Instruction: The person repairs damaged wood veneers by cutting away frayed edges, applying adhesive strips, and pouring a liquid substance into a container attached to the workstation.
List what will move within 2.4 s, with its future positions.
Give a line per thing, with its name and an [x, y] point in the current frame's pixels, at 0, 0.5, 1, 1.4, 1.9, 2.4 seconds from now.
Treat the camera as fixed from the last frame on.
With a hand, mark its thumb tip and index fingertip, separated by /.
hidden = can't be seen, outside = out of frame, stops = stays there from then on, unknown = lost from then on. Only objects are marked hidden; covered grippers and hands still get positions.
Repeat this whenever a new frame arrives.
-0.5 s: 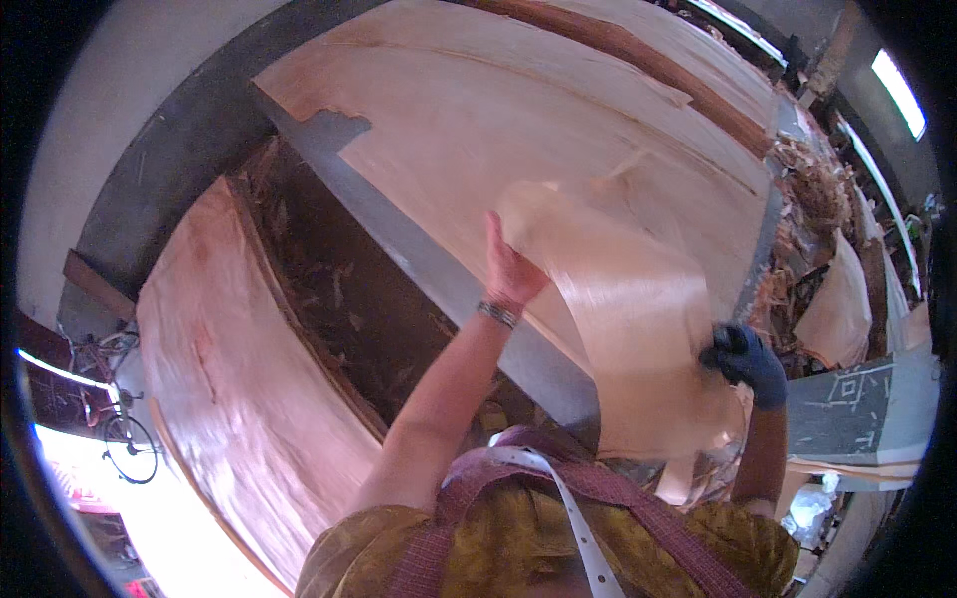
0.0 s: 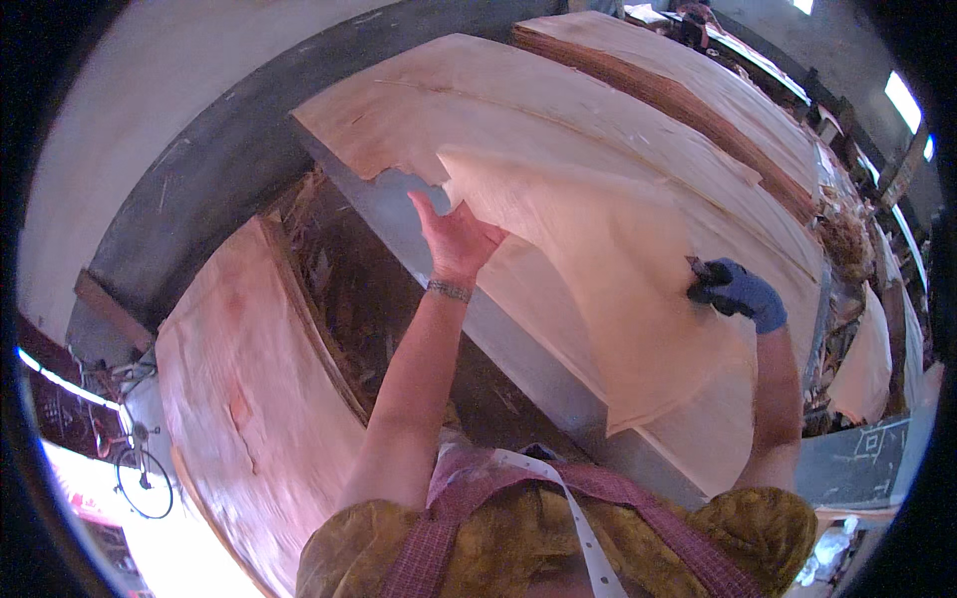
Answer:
thin torn wood veneer sheet: [606, 269] [488, 161] [446, 55] [449, 174] [436, 174] [433, 177]
dark utility knife: [707, 274] [577, 148] [557, 102] [500, 231] [478, 251] [473, 254]
left hand: [411, 191]/[485, 163] [423, 96]/[428, 101] [390, 52]/[395, 46] [392, 144]/[401, 148] [431, 146]/[419, 124] [365, 151]/[364, 154]
right hand: [694, 302]/[695, 295] [566, 161]/[570, 160] [565, 101]/[558, 84] [499, 231]/[499, 208] [478, 251]/[478, 228] [473, 255]/[470, 228]

